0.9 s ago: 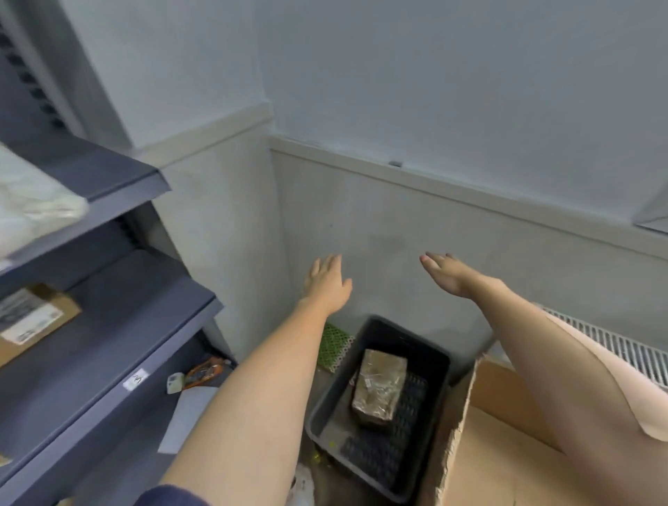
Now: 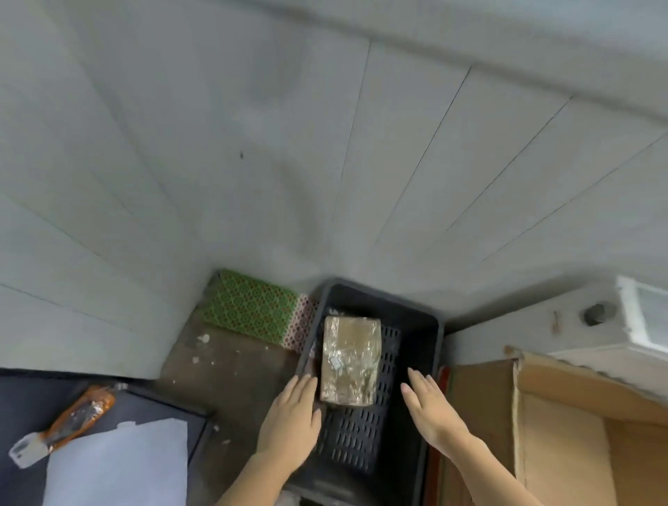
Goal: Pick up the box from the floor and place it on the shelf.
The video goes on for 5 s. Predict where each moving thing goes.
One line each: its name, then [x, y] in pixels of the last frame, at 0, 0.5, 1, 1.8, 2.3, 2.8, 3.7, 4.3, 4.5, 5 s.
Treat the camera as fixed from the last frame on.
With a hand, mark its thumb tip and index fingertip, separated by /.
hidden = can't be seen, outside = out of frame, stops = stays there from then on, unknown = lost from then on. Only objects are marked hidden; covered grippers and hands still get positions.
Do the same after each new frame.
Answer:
taped brown cardboard box labeled 02: [351, 360] [351, 360] [351, 360] [358, 384] [368, 385] [367, 368] [343, 358] [345, 284] [345, 239] [374, 303]
left hand: [321, 396]/[316, 361] [319, 441]/[310, 418] [314, 421]/[304, 405] [325, 378]/[304, 370] [336, 351]/[316, 332] [336, 343]/[322, 333] [296, 346]/[283, 339] [281, 271]/[275, 266] [260, 208]/[261, 221] unknown
right hand: [401, 382]/[409, 363] [382, 403]/[388, 394] [367, 380]/[380, 377] [393, 396]/[389, 394] [404, 401]/[399, 397] [415, 379]/[407, 378] [391, 362]/[408, 339] [413, 294]/[435, 257] [447, 266]/[452, 214] outside/[582, 259]

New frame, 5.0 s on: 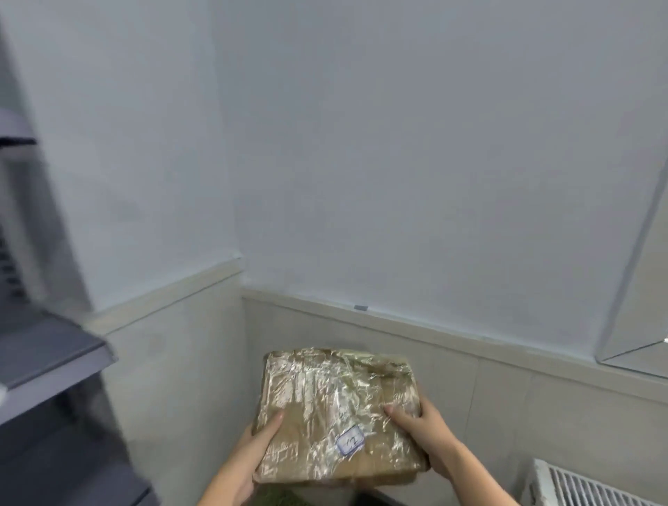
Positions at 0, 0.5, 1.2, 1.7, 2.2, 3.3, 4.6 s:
taped brown cardboard box labeled 02: [339, 417] [174, 488] hidden hidden hidden hidden hidden
left hand: [291, 406]/[278, 408] outside unknown
right hand: [377, 417]/[393, 397] outside/[274, 419] unknown

